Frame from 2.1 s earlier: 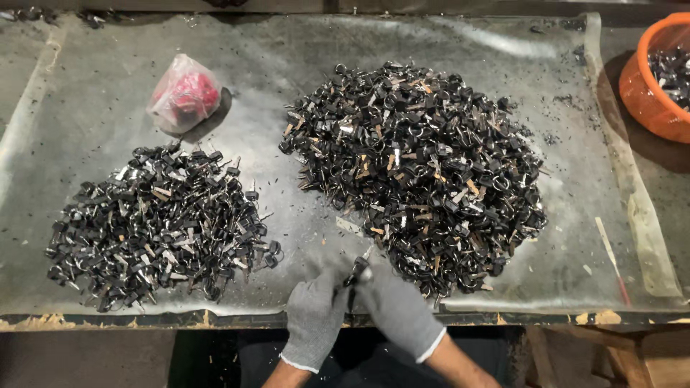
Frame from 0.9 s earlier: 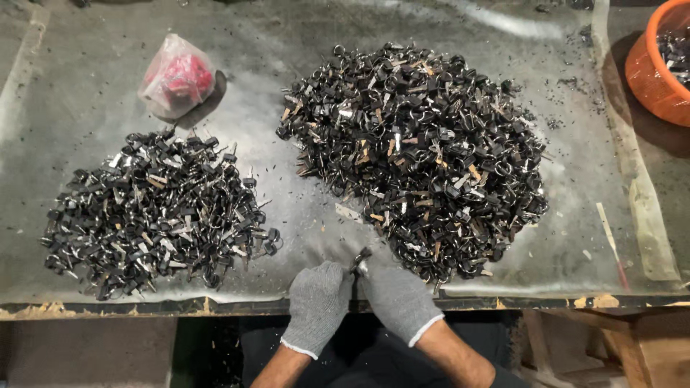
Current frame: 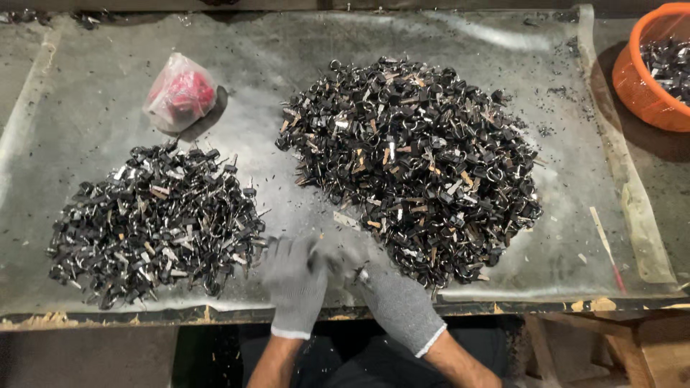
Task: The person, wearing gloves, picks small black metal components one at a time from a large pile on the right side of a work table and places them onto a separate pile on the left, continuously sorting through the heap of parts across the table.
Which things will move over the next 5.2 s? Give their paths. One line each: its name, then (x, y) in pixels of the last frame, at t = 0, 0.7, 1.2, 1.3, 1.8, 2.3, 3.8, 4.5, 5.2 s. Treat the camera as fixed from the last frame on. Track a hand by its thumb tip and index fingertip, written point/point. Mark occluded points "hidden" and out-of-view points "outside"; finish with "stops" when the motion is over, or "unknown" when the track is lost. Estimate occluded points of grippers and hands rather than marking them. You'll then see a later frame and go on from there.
black-headed key with ring: hidden (359, 253) (348, 260) (354, 265) (355, 262) (357, 269) (359, 260) (352, 259) (361, 263)
left hand: (318, 249)/(316, 239) (345, 262)/(351, 232) (348, 273)/(342, 249) (347, 275)/(342, 255) (343, 273)/(345, 268) (346, 278)/(346, 262) (340, 280)/(340, 255) (347, 284)/(341, 282) (349, 285)/(345, 285)
right hand: (366, 291)/(366, 281) (367, 298)/(377, 248) (367, 288)/(376, 278) (363, 287)/(376, 277) (374, 275)/(371, 269) (367, 288)/(370, 285) (366, 285)/(364, 274) (380, 290)/(383, 262) (368, 285)/(371, 274)

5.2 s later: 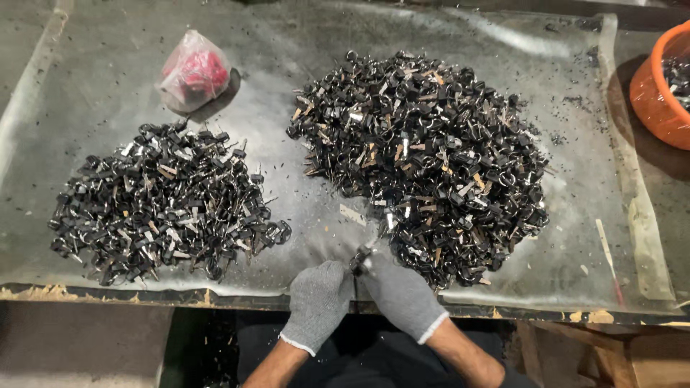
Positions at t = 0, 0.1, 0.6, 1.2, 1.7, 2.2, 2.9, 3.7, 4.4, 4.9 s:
black-headed key with ring: (361, 257) (358, 252) (357, 261) (351, 257) (358, 251) (360, 250) (361, 262) (311, 262) (264, 261) (264, 261)
small metal tool: (368, 264) (368, 269) (353, 285) (362, 267) (364, 268) (370, 256) (370, 273) (366, 270) (376, 268) (369, 263)
left hand: (348, 277)/(344, 277) (348, 276)/(345, 277) (349, 261)/(364, 241) (347, 270)/(346, 261) (344, 274)/(348, 262) (344, 274)/(345, 249) (346, 278)/(343, 271) (331, 240)/(323, 237) (363, 267)/(365, 250) (353, 270)/(353, 265)
right hand: (366, 279)/(370, 268) (371, 279)/(384, 242) (354, 300)/(364, 287) (356, 281)/(366, 255) (375, 274)/(378, 238) (370, 274)/(369, 265) (375, 288)/(385, 256) (370, 284)/(378, 252) (378, 287)/(388, 251) (366, 279)/(378, 258)

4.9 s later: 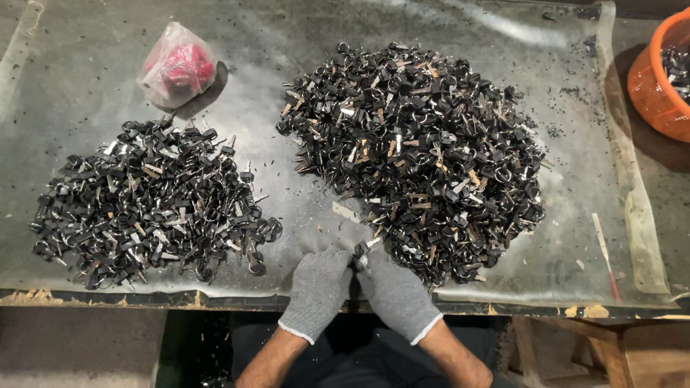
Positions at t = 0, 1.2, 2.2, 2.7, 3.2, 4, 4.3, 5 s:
black-headed key with ring: (364, 248) (363, 255) (355, 246) (351, 242) (351, 241) (357, 243) (356, 241) (356, 248)
right hand: (361, 277)/(373, 256) (375, 280)/(380, 268) (367, 273)/(376, 231) (371, 265)/(376, 258) (363, 266)/(373, 259) (362, 269)/(370, 260) (372, 279)/(371, 268) (369, 277)/(373, 262)

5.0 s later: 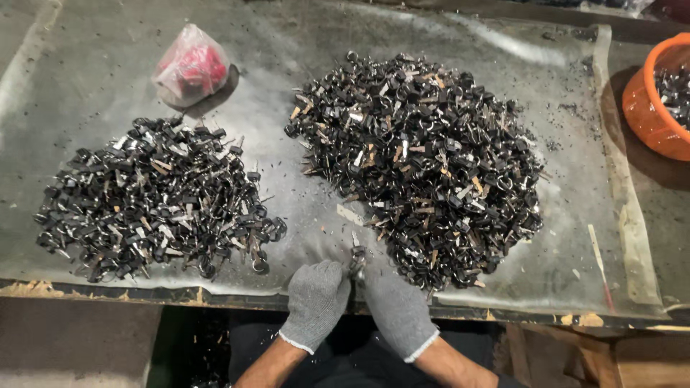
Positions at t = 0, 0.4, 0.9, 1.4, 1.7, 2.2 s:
small metal tool: (360, 274) (363, 268) (347, 291) (365, 265) stops
left hand: (345, 278)/(341, 276) (350, 274)/(344, 276) (357, 257)/(362, 237) (347, 267)/(346, 257) stops
right hand: (369, 280)/(374, 266) (367, 275)/(376, 266) (346, 298)/(349, 266) (360, 278)/(375, 267) (367, 274)/(371, 266) (368, 272)/(375, 264)

